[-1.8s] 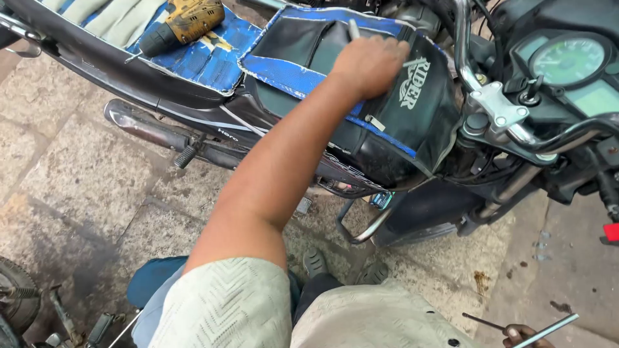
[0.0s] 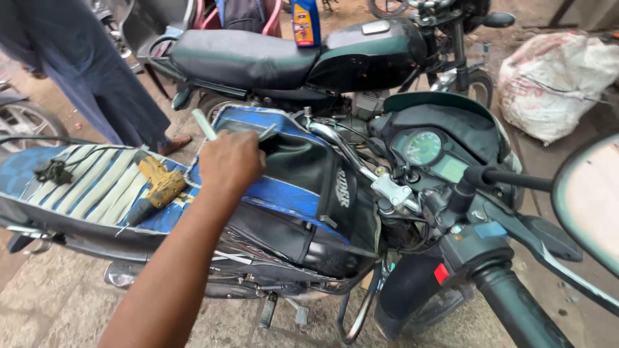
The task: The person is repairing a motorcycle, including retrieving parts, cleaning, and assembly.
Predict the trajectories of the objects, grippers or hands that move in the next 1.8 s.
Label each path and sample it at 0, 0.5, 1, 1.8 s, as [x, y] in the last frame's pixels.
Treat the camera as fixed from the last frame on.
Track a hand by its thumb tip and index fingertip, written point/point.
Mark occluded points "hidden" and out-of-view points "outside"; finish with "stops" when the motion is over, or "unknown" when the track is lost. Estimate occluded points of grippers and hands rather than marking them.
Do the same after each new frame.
short pale metal tool: [204, 125] [254, 172] [299, 242] outside
black and blue tank cover: [285, 179] [294, 198] [294, 198] hidden
left hand: [251, 145]/[248, 145] [244, 180]/[240, 178] [305, 258]/[293, 250] outside

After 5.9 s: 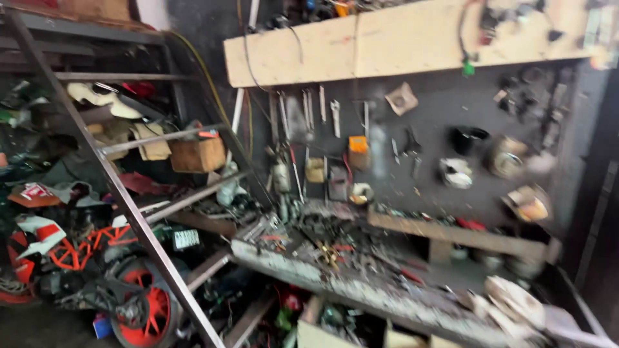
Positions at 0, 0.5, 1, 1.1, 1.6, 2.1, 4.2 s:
off-white rag: [508, 304] [508, 304] [508, 304] [508, 304] [508, 304] [508, 304] [499, 314]

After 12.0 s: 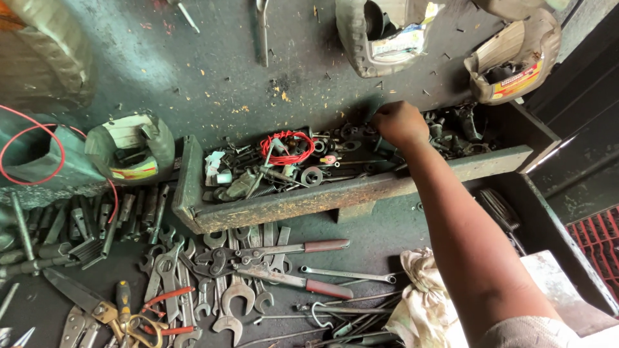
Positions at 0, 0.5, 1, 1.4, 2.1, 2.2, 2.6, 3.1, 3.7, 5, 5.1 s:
thin metal rod: hidden hidden hidden [423, 114] [358, 143] [364, 137] [390, 110] [394, 98] [400, 91] [374, 135] [374, 135]
small bolt with nut: hidden hidden hidden hidden hidden hidden hidden hidden hidden [366, 181] [376, 224]
right hand: [377, 122]/[380, 120] [354, 166]/[349, 157] [423, 129]/[408, 123] [384, 121]/[384, 115] [349, 137]/[353, 134] [352, 131]/[354, 128] [366, 116]/[361, 115] [374, 108]/[366, 109] [375, 108]/[369, 113] [372, 191]/[366, 177] [383, 230]/[375, 213]

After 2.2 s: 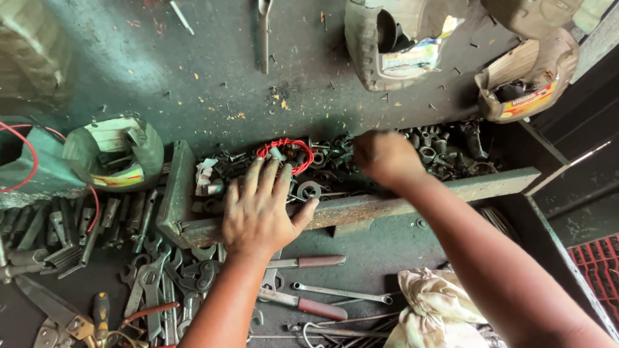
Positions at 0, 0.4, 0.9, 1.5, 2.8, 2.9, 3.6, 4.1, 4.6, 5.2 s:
thin metal rod: [371, 160] [399, 133] [404, 120] [411, 114] [381, 158] [381, 158] [381, 158] [381, 158] [381, 158] hidden
small bolt with nut: hidden hidden hidden hidden [373, 214] [382, 261] [431, 285] [353, 167] hidden hidden
curved metal bracket: [474, 140] [474, 140] [474, 140] [474, 140] [474, 140] [474, 140] [474, 140] [474, 142] [433, 153] [373, 170]
left hand: [314, 200]/[285, 164] [315, 201]/[285, 165] [316, 200]/[286, 166] [314, 200]/[286, 165] [312, 199]/[287, 167] [313, 199]/[287, 167] [436, 302]/[436, 281] [357, 171]/[353, 163] [346, 165]/[339, 158] [350, 165]/[346, 158]
right hand: [358, 152]/[360, 149] [374, 138]/[367, 135] [382, 129]/[374, 129] [383, 130]/[377, 135] [380, 225]/[374, 209] [390, 268]/[382, 249] [435, 283]/[437, 281] [460, 157]/[485, 133] [348, 185]/[353, 166] [367, 248]/[377, 200]

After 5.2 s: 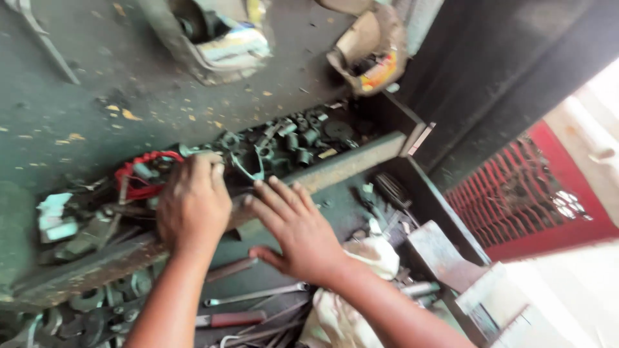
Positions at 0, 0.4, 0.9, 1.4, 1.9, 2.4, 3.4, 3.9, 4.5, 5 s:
left hand: [220, 166]/[215, 160] [249, 264]/[258, 257] outside outside outside outside outside outside outside outside
right hand: [254, 249]/[255, 197] outside outside outside outside outside outside outside outside outside

